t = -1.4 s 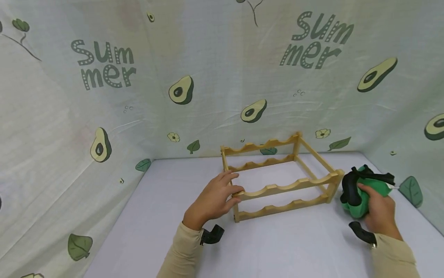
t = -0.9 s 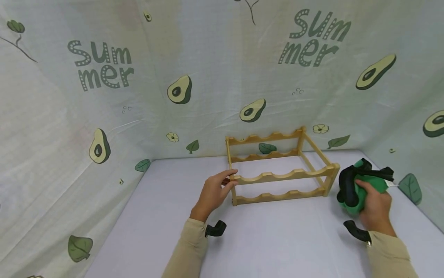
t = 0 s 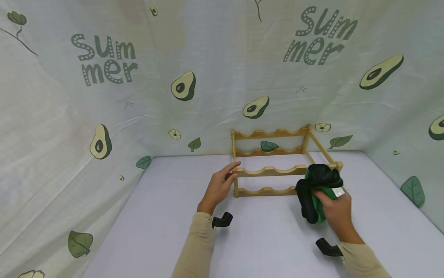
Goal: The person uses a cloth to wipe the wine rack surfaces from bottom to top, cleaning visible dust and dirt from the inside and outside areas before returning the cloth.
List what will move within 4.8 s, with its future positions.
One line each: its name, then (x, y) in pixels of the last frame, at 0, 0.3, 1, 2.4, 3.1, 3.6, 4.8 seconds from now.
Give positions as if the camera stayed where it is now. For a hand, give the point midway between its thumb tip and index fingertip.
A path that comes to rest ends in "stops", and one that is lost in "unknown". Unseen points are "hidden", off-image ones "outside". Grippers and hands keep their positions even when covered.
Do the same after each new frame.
green and black cloth: (319, 191) (294, 193) (245, 198) (290, 192) (309, 189) (307, 193) (287, 191)
right hand: (322, 188) (300, 192) (252, 198) (303, 195) (325, 194) (317, 198) (300, 194)

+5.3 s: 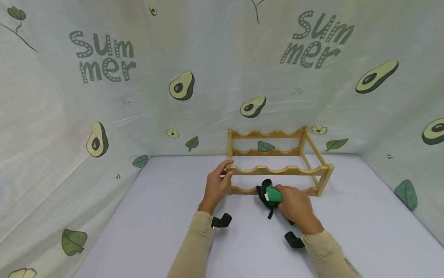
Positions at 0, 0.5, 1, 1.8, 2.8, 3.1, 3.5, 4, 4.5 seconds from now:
green and black cloth: (269, 195) (254, 196) (231, 201) (280, 197) (314, 198) (315, 196) (325, 186) (334, 180) (319, 192)
right hand: (282, 198) (264, 200) (240, 200) (295, 199) (330, 202) (331, 199) (339, 187) (343, 181) (331, 197)

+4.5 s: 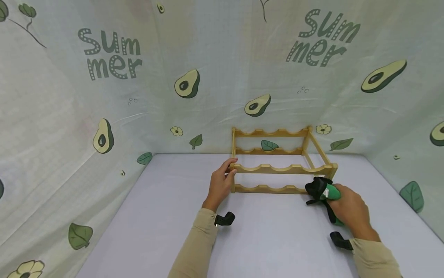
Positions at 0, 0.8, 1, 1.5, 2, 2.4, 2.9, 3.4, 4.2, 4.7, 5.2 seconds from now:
green and black cloth: (323, 192) (319, 193) (322, 190) (335, 177) (330, 176) (322, 188) (314, 194) (318, 188) (330, 178) (318, 175) (287, 176)
right hand: (335, 197) (336, 197) (339, 194) (354, 174) (344, 180) (336, 192) (328, 203) (333, 194) (343, 183) (323, 180) (291, 179)

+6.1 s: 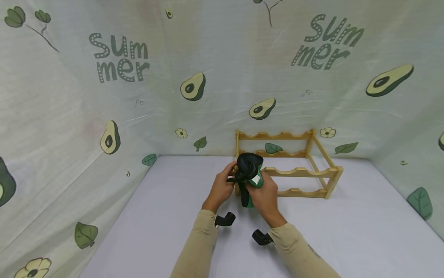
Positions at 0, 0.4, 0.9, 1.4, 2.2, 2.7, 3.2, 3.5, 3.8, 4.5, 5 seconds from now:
green and black cloth: (248, 175) (247, 174) (263, 174) (289, 174) (322, 175) (322, 174) (306, 175) (289, 175) (278, 175) (255, 184) (249, 206)
right hand: (252, 179) (251, 178) (270, 179) (298, 180) (332, 181) (331, 183) (309, 180) (292, 179) (280, 181) (263, 191) (259, 209)

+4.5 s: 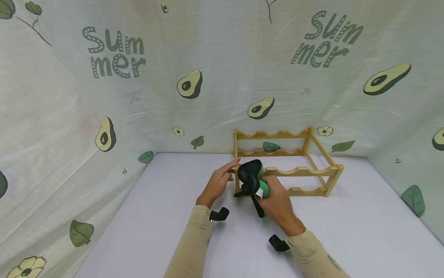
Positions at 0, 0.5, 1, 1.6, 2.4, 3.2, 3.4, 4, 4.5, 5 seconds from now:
green and black cloth: (253, 182) (247, 204) (233, 200) (236, 185) (232, 178) (230, 198) (231, 191) (234, 183) (233, 185) (229, 197)
left hand: (237, 168) (241, 170) (236, 162) (233, 165) (230, 162) (236, 163) (236, 164) (234, 164) (238, 167) (241, 170)
right hand: (260, 189) (256, 207) (243, 201) (248, 184) (241, 181) (241, 200) (242, 193) (245, 181) (240, 184) (240, 200)

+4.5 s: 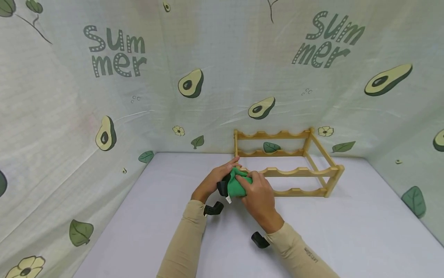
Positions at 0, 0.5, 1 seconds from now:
green and black cloth: (234, 185) (230, 196) (241, 197)
left hand: (239, 167) (242, 170) (244, 175)
right hand: (241, 184) (240, 200) (251, 199)

